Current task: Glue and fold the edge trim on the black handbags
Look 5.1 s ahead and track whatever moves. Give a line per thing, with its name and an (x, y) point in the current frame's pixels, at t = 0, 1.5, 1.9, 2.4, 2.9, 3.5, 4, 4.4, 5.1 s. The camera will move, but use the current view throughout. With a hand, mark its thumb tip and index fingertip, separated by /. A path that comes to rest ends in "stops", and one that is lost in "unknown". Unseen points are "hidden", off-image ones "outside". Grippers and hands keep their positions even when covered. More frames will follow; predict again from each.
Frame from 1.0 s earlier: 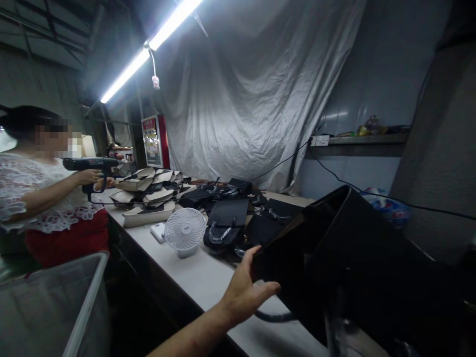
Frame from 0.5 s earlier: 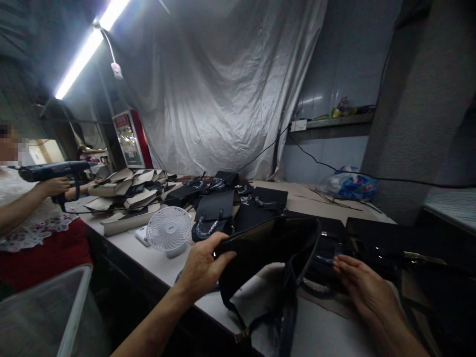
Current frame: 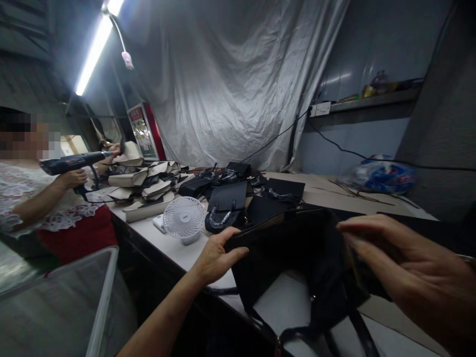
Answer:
black handbag: (297, 268) (287, 265) (284, 261) (284, 261) (286, 261) (291, 257) (289, 257) (286, 254) (286, 250)
left hand: (249, 251)/(247, 244) (246, 243)/(247, 244) (250, 243)/(249, 240) (246, 237)/(244, 246) (250, 230)/(248, 236) (264, 227)/(262, 230) (263, 226)/(261, 230) (280, 222)/(275, 223) (290, 216)/(290, 217)
right hand: (334, 238)/(325, 232) (283, 217)/(285, 223) (282, 217)/(288, 224) (284, 218)/(288, 225) (286, 218)/(292, 226) (300, 218)/(304, 225) (301, 214)/(300, 219) (301, 213)/(300, 219) (318, 215)/(318, 221)

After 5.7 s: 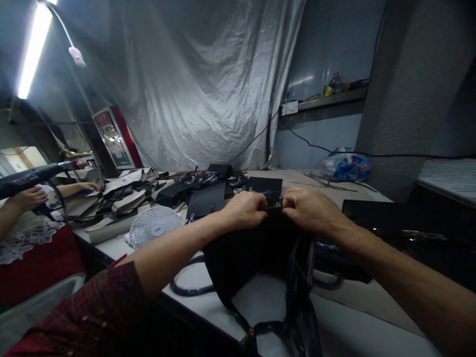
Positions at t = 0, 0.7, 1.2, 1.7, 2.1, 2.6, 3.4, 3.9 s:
black handbag: (262, 252) (271, 252) (270, 249) (264, 252) (280, 255) stops
left hand: (267, 215)/(268, 214) (278, 214)/(274, 215) (287, 209)/(281, 211) (265, 208)/(261, 210) (274, 217)/(298, 209) (253, 217)/(265, 206) (258, 208)/(258, 212) (253, 207)/(254, 211)
right hand: (289, 209)/(288, 213) (301, 207)/(296, 211) (302, 200)/(299, 203) (303, 257)/(310, 222) (329, 248)/(325, 227) (326, 238)/(323, 220) (328, 233)/(323, 220) (317, 225)/(312, 220)

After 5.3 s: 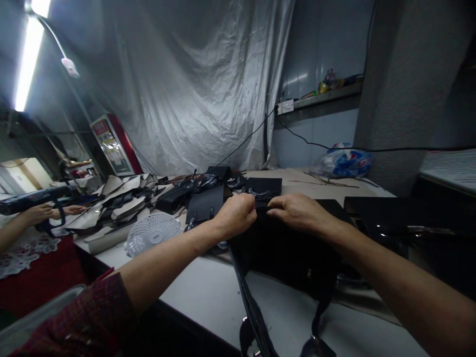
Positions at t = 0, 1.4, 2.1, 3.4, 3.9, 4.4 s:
black handbag: (281, 253) (276, 269) stops
left hand: (251, 211)/(251, 216) (255, 235)/(253, 224) (255, 234)/(253, 224) (256, 232)/(254, 225) (262, 223)/(255, 226) (258, 224)/(255, 225)
right hand: (272, 212)/(271, 215) (271, 218)/(265, 219) (268, 217)/(267, 223) (263, 219)/(267, 225) (273, 212)/(269, 207) (270, 218)/(265, 221)

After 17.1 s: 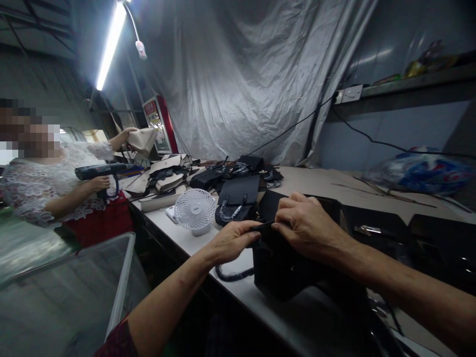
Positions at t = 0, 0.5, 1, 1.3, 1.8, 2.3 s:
left hand: (260, 237)/(271, 233) (273, 225)/(261, 232) (261, 225)/(258, 233) (262, 227)/(259, 234) (263, 229)/(262, 235) (254, 221)/(250, 228)
right hand: (272, 223)/(281, 233) (273, 221)/(277, 229) (301, 210)/(300, 216) (296, 207)/(298, 211) (294, 203)/(279, 204) (291, 203)/(283, 207)

